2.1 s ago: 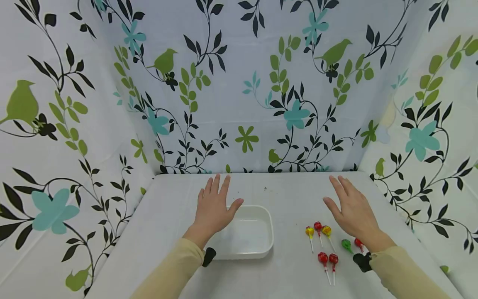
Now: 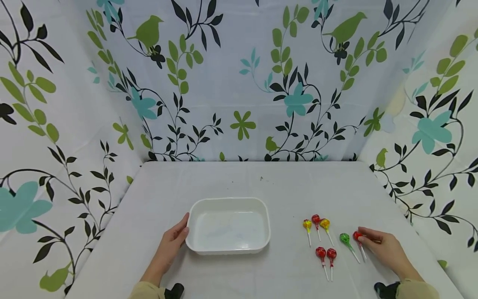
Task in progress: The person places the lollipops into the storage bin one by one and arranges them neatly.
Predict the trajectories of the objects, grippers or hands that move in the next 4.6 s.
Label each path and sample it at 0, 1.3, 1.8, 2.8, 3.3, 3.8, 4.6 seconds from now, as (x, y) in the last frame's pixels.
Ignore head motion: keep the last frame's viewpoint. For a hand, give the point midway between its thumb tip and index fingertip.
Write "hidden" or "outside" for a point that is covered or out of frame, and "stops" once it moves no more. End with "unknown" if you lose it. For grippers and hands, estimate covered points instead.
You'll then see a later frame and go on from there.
red lollipop: (359, 239) (362, 226) (328, 208) (238, 199) (211, 208) (204, 220) (203, 221)
right hand: (353, 232) (357, 222) (323, 204) (234, 196) (205, 207) (198, 220) (197, 221)

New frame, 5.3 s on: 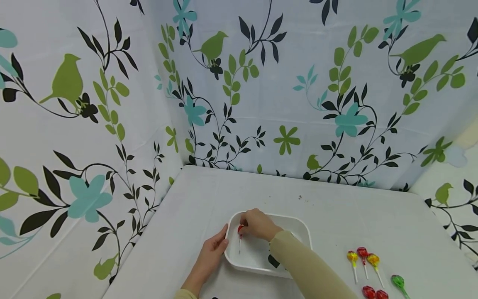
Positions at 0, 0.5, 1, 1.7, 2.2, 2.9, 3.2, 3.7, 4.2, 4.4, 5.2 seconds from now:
green lollipop: (399, 283) (399, 283) (399, 283) (399, 283) (399, 283) (400, 278) (406, 274) (403, 253) (325, 224) (295, 218) (256, 231)
right hand: (235, 230) (274, 209) (408, 216) (449, 257) (407, 267) (393, 272) (401, 269) (397, 248) (321, 220) (291, 216) (251, 228)

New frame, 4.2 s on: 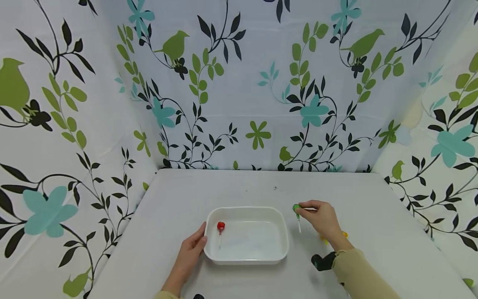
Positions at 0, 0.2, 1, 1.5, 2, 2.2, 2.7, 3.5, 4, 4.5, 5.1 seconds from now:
green lollipop: (297, 210) (269, 208) (234, 226) (232, 230) (233, 231) (233, 231) (232, 228) stops
right hand: (292, 207) (265, 206) (228, 223) (226, 223) (225, 222) (225, 223) (227, 221) (332, 187) (383, 209) (357, 224) (337, 232)

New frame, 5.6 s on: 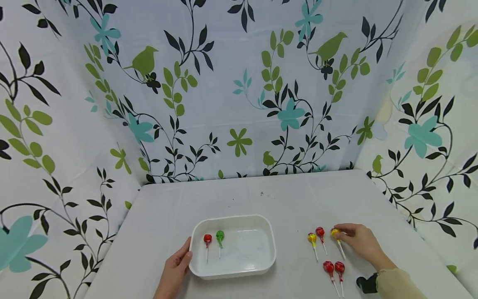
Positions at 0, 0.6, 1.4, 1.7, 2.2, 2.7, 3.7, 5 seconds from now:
yellow lollipop: (336, 236) (321, 218) (238, 225) (232, 231) (230, 236) stops
right hand: (329, 231) (315, 214) (231, 223) (226, 229) (224, 233) (224, 234) (226, 222) (334, 216)

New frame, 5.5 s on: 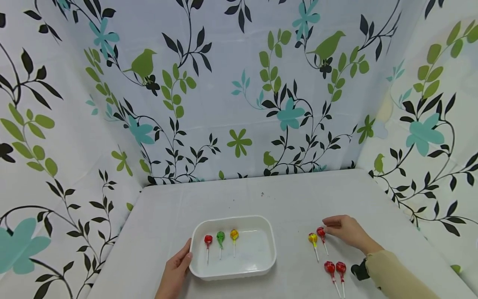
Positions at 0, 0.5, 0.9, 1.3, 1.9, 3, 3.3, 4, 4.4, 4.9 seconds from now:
red lollipop: (322, 234) (321, 233) (321, 233) (323, 225) (295, 214) (245, 229) (248, 233) (244, 237) stops
right hand: (319, 227) (314, 231) (314, 230) (316, 223) (288, 212) (239, 229) (242, 232) (239, 234) stops

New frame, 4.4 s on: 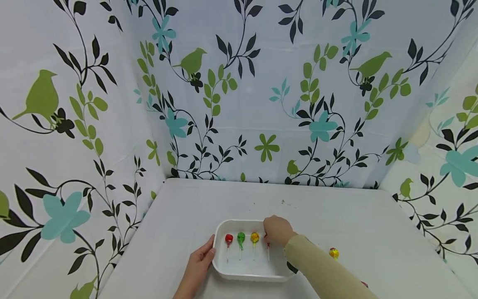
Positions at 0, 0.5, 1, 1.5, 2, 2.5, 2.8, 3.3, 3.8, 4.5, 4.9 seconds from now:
yellow lollipop: (334, 253) (334, 253) (334, 253) (334, 253) (334, 253) (334, 253) (334, 253) (334, 254) (334, 251) (310, 224) (278, 225)
right hand: (262, 239) (261, 238) (263, 236) (262, 229) (309, 217) (353, 239) (337, 245) (330, 250) (329, 247) (305, 221) (274, 223)

